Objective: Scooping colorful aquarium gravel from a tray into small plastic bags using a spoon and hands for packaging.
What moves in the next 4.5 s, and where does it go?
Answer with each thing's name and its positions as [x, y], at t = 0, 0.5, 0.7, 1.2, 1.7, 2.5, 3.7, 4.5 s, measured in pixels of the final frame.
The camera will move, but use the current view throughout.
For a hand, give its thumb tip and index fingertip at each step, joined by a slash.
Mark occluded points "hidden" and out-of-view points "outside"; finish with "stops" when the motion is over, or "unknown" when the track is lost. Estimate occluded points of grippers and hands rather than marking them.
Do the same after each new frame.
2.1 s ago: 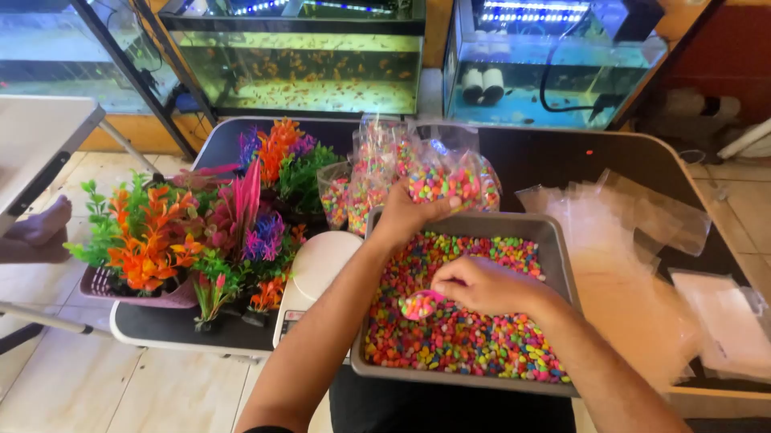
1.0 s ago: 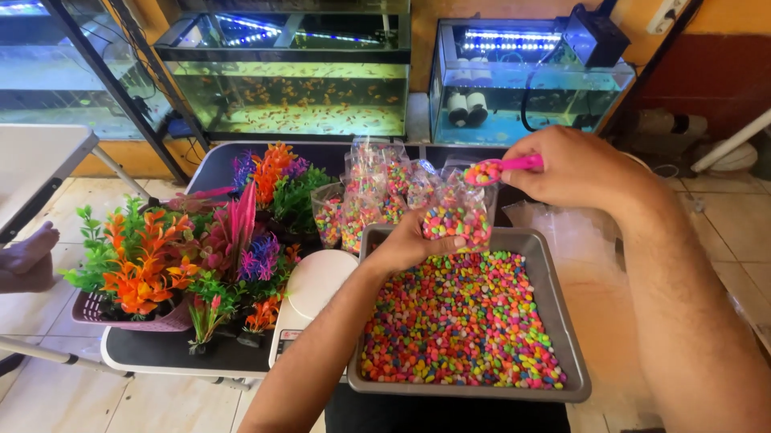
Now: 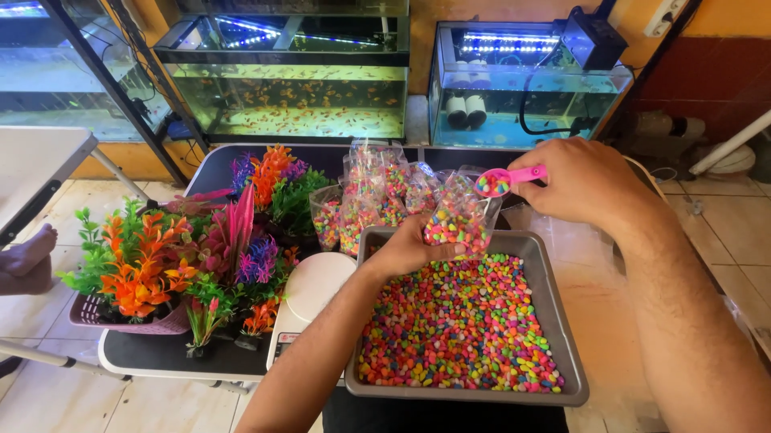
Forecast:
pink plastic spoon: [507, 179] [493, 184] [484, 179] [510, 185] [517, 203] [530, 200] hidden [466, 336]
clear plastic bag of colorful gravel: [461, 219] [456, 212] [455, 209] [444, 200] [453, 207] [444, 199] [441, 198] [448, 198]
left hand: [461, 250]/[464, 236] [457, 238]/[459, 225] [463, 246]/[460, 220] [449, 215]/[442, 204] [463, 250]/[455, 198] [449, 223]/[448, 206] [449, 229]/[444, 216] [457, 236]/[449, 215]
right hand: [520, 183]/[511, 173] [512, 185]/[487, 172] [504, 183]/[488, 175] [468, 217]/[493, 210] [465, 225]/[510, 236] [554, 199]/[527, 228] [566, 341]/[566, 361] [470, 333]/[466, 345]

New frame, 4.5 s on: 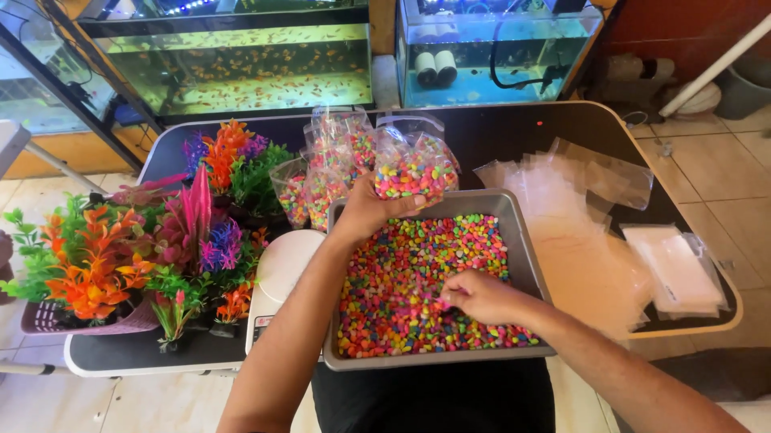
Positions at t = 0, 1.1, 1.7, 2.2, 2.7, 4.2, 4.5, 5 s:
pink plastic spoon: [443, 301] [466, 156] [471, 154] [478, 159] [492, 132] [492, 168] [506, 159] [438, 195]
clear plastic bag of colorful gravel: [413, 162] [434, 187] [433, 187] [431, 184] [411, 169] [416, 175] [418, 180] [374, 152]
left hand: [425, 202]/[416, 181] [437, 229]/[438, 203] [435, 229]/[437, 200] [434, 223]/[436, 195] [415, 188]/[418, 180] [432, 218]/[433, 186] [433, 215]/[433, 186] [387, 166]/[372, 171]
right hand: [447, 296]/[444, 309] [477, 145]/[477, 160] [485, 147]/[484, 164] [494, 151]/[503, 181] [452, 176]/[473, 180] [430, 203]/[478, 202] [447, 197]/[494, 197] [450, 193]/[466, 216]

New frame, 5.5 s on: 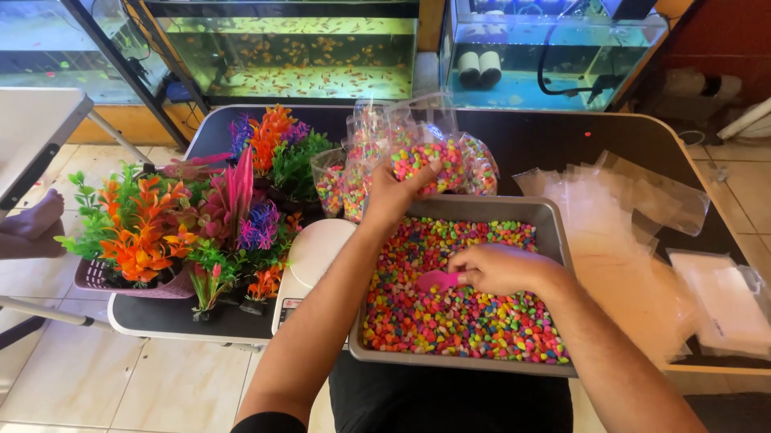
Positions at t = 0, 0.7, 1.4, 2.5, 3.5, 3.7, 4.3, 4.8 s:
pink plastic spoon: [445, 280] [414, 304] [530, 142] [529, 228] [496, 259] stops
clear plastic bag of colorful gravel: [426, 153] [428, 149] [467, 182] [448, 169] [479, 177] [479, 176] [473, 184] [475, 175]
left hand: [440, 161]/[422, 164] [451, 171]/[431, 150] [473, 213]/[477, 191] [456, 189]/[447, 163] [439, 180]/[452, 184] [477, 210]/[479, 175] [443, 169]/[453, 189] [483, 222]/[477, 164]
right hand: [460, 274]/[447, 270] [423, 294]/[423, 308] [544, 139]/[536, 147] [548, 229]/[545, 235] [474, 206]/[473, 194] [479, 207]/[476, 196] [475, 201]/[480, 182] [476, 190]/[479, 177]

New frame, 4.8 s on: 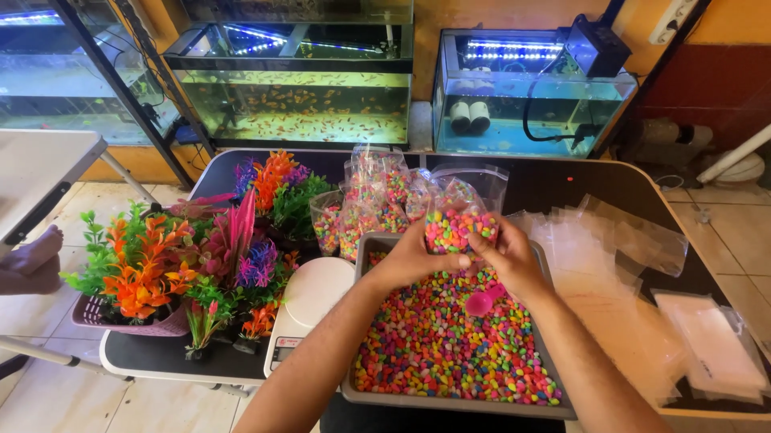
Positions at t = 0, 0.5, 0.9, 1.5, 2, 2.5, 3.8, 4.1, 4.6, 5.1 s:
pink plastic spoon: [487, 300] [487, 300] [487, 300] [485, 299] [456, 286] [408, 257] [430, 316] [441, 294] [515, 210] [493, 197]
clear plastic bag of colorful gravel: [464, 219] [459, 218] [455, 218] [423, 196] [417, 190] [397, 188] [426, 195] [429, 200] [450, 223] [462, 230]
left hand: [472, 263]/[466, 208] [464, 255]/[461, 228] [462, 252]/[462, 228] [438, 217]/[422, 210] [433, 212]/[417, 214] [414, 195]/[401, 209] [438, 217]/[419, 216] [438, 216]/[429, 213] [453, 240]/[457, 229] [462, 253]/[467, 241]
right hand: [465, 232]/[468, 220] [468, 236]/[472, 216] [472, 232]/[475, 211] [499, 287]/[491, 286] [471, 293]/[474, 289] [434, 274]/[422, 262] [426, 312]/[420, 310] [453, 283]/[443, 285] [521, 210]/[519, 222] [497, 202]/[501, 209]

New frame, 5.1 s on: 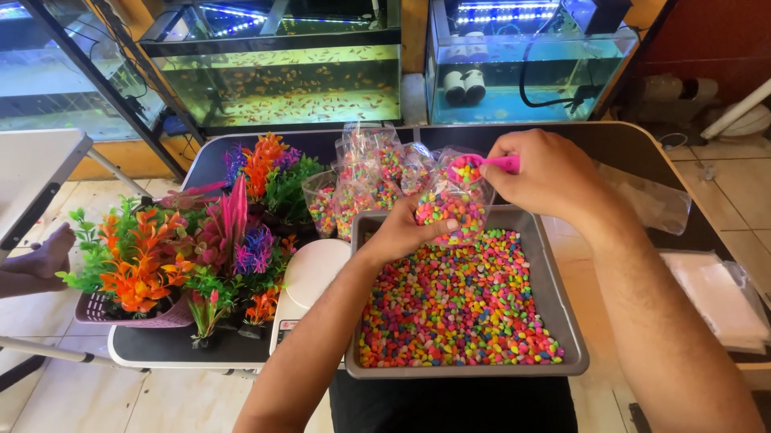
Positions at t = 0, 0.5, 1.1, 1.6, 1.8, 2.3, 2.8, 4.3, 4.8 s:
pink plastic spoon: [482, 165] [506, 173] [462, 169] [506, 242] [468, 268] [458, 264] stops
clear plastic bag of colorful gravel: [454, 202] [454, 206] [447, 199] [431, 186] [429, 185] [445, 192] [455, 184] [328, 215] [314, 249]
left hand: [454, 225]/[460, 213] [454, 228]/[457, 215] [453, 227]/[453, 197] [439, 205]/[431, 190] [426, 192]/[422, 189] [412, 170]/[422, 164] [459, 236]/[451, 170] [357, 243]/[334, 224] [343, 274]/[320, 250]
right hand: [487, 170]/[492, 177] [518, 178]/[519, 184] [474, 176]/[468, 169] [511, 249]/[510, 248] [470, 262]/[473, 238] [438, 219]/[444, 207] [455, 206]/[459, 196] [436, 246]/[418, 200] [412, 286]/[395, 238]

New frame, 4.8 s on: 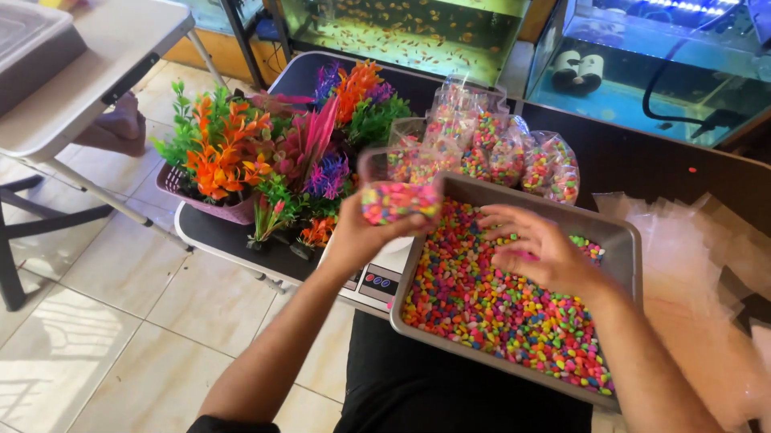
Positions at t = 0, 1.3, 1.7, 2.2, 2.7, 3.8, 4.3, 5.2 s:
clear plastic bag of colorful gravel: [400, 192] [527, 204] [505, 221] [485, 231] [406, 205] [384, 199] stops
left hand: [423, 226]/[404, 196] [369, 277]/[366, 220] [352, 236]/[347, 210] [479, 295]/[478, 203] [423, 244]/[410, 202] [401, 217]/[388, 174] [393, 204]/[377, 166] [395, 234]/[372, 163]
right hand: [488, 264]/[483, 209] [506, 243]/[510, 220] [491, 259]/[492, 235] [480, 266]/[486, 194] [497, 243]/[509, 178] [501, 238]/[490, 201] [502, 239]/[491, 203] [533, 228]/[522, 225]

